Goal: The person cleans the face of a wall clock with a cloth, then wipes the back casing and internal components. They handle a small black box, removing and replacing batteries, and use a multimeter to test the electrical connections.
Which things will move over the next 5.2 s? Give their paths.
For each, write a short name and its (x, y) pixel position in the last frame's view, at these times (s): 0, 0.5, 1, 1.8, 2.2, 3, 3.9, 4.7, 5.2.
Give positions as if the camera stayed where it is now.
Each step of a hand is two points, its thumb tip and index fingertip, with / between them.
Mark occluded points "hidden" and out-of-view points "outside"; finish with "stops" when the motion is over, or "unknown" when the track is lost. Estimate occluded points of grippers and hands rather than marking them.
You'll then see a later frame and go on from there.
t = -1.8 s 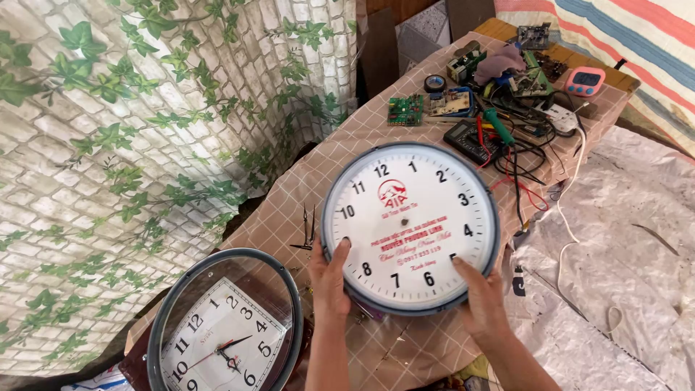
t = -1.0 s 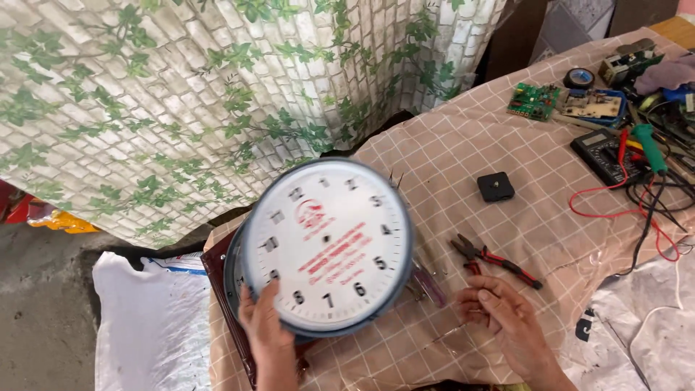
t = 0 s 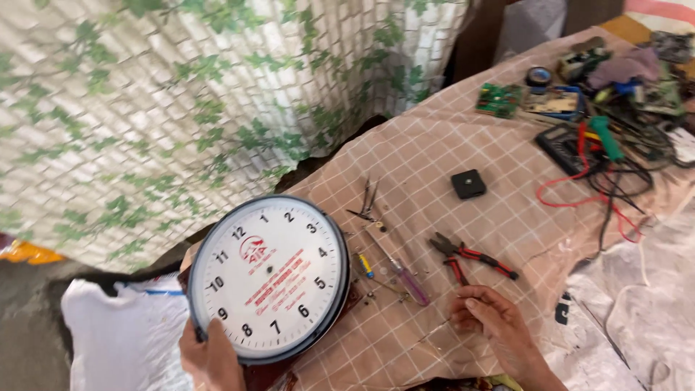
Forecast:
white AIA clock face with blue rim: (269, 276) (276, 265) (285, 249) stops
purple cloth: (623, 68) (623, 68) (623, 68) (623, 68) (623, 68) (617, 71) (545, 83) (503, 138) (509, 139)
small green circuit board: (497, 100) (497, 100) (497, 100) (497, 100) (497, 100) (497, 100) (497, 100) (502, 94) (514, 97)
right hand: (469, 303)/(460, 294) (494, 298)/(482, 290) (539, 288)/(528, 281) (613, 238)/(607, 230) (544, 212)/(541, 202) (627, 81)/(615, 79) (554, 92)/(554, 77) (506, 165)/(508, 147) (505, 164)/(509, 145)

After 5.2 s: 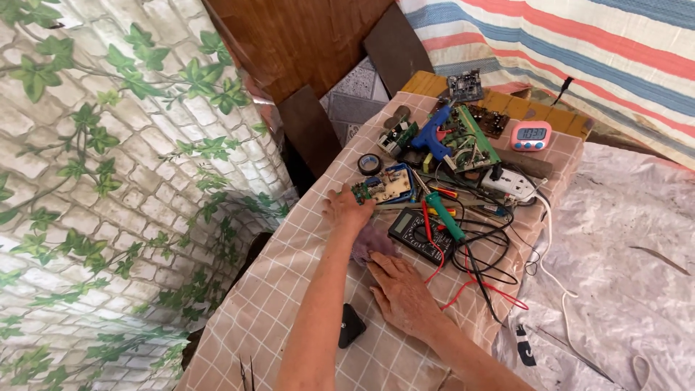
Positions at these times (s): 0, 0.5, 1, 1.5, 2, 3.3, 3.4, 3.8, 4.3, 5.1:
purple cloth: (375, 241) (374, 249) (352, 294) outside outside outside outside outside (314, 364) (267, 364)
small green circuit board: (362, 192) (353, 210) stops
left hand: (374, 199)/(344, 185) (362, 253)/(367, 227) (337, 285)/(337, 277) outside outside outside outside outside outside/(319, 372) outside/(272, 374)
right hand: (374, 287)/(368, 263) (371, 291)/(366, 269) (353, 288)/(349, 284) outside/(311, 376) outside outside outside outside outside outside

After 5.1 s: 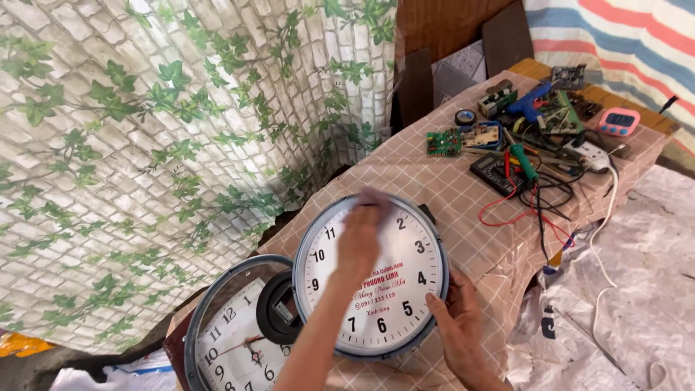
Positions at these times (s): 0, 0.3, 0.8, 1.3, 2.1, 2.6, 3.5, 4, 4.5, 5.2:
white AIA clock face with blue rim: (369, 272) (390, 261) (385, 259) (395, 241) (386, 255) (428, 212) (417, 220) (409, 213) (400, 200) (390, 186)
purple cloth: (371, 203) (437, 265) (339, 221) (389, 271) (437, 219) (389, 232) (382, 206) (373, 214) (350, 200) (376, 218)
left hand: (366, 236)/(374, 210) (413, 288)/(435, 269) (331, 251)/(335, 225) (389, 303)/(389, 285) (435, 232)/(430, 224) (392, 251)/(388, 250) (378, 216)/(361, 207) (341, 223)/(363, 216) (333, 201)/(359, 197) (339, 193)/(360, 190)
right hand: (431, 295)/(445, 267) (457, 286)/(465, 269) (453, 290)/(465, 267) (458, 271)/(472, 251) (457, 275)/(467, 256) (482, 240)/(504, 226) (478, 242)/(495, 228) (473, 215)/(488, 193) (356, 227)/(341, 207) (388, 233)/(381, 228)

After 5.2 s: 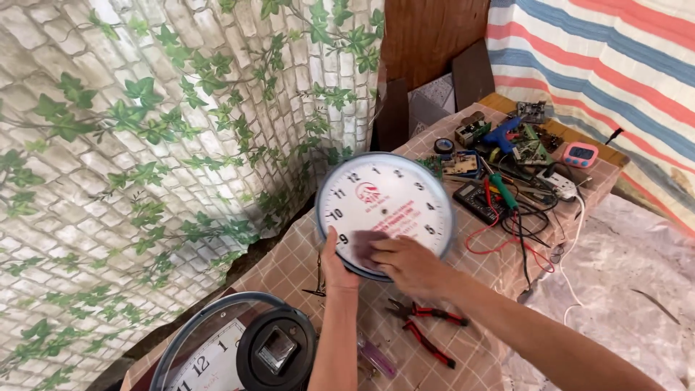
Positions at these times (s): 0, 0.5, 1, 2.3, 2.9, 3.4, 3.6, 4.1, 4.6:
white AIA clock face with blue rim: (386, 215) (391, 212) (405, 189) (379, 190) (412, 209) (417, 209) (387, 199) (409, 223) (378, 210)
purple cloth: (368, 247) (409, 172) (361, 202) (375, 221) (371, 175) (365, 194) (354, 230) (360, 210) (420, 198)
left hand: (329, 221)/(349, 217) (331, 220)/(349, 216) (343, 189)/(364, 193) (322, 195)/(339, 192) (358, 197)/(373, 200) (353, 198)/(372, 200) (328, 195)/(348, 203) (350, 206)/(369, 210) (326, 203)/(334, 213)
right hand: (381, 264)/(373, 257) (408, 192)/(404, 181) (367, 219)/(356, 207) (391, 236)/(382, 232) (369, 194)/(362, 186) (370, 218)/(358, 200) (370, 246)/(360, 239) (361, 228)/(350, 213) (421, 210)/(418, 203)

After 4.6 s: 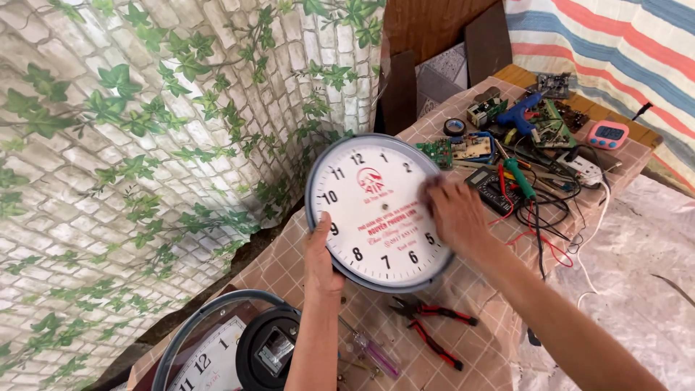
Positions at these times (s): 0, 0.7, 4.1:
white AIA clock face with blue rim: (384, 211) (254, 292) (234, 366)
purple cloth: (431, 191) (447, 270) hidden
round black back casing: (273, 350) hidden (431, 288)
left hand: (327, 205)/(337, 214) (173, 347)/(186, 321) unknown
right hand: (432, 204)/(429, 197) (455, 274)/(446, 256) (470, 303)/(467, 294)

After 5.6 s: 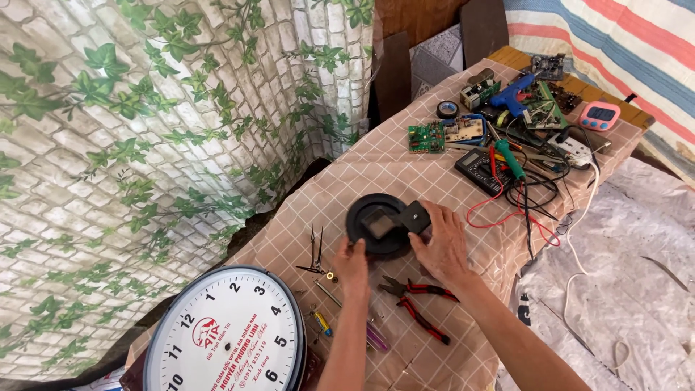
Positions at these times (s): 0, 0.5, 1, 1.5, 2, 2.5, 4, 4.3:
purple cloth: hidden (448, 266) (448, 266) (438, 258) (414, 229) (395, 208) (428, 228) (430, 234)
small black square clock movement: (415, 217) (393, 238) (392, 254) (366, 252) (366, 254) (367, 254) (350, 268) (350, 268)
round black back casing: (379, 225) (388, 230) (388, 230) (388, 230) (388, 230) (388, 230) (388, 230) (408, 234)
left hand: (363, 239)/(357, 231) (383, 238)/(371, 224) (385, 239)/(384, 238) (354, 251)/(357, 243) (357, 254)/(357, 243) (371, 256)/(361, 243) (378, 238)/(371, 221) (377, 229)/(376, 222)
right hand: (411, 238)/(422, 201) (398, 256)/(396, 219) (398, 275)/(396, 240) (454, 266)/(446, 255) (438, 236)/(426, 221) (414, 219)/(406, 224) (432, 247)/(430, 237) (434, 250)/(435, 250)

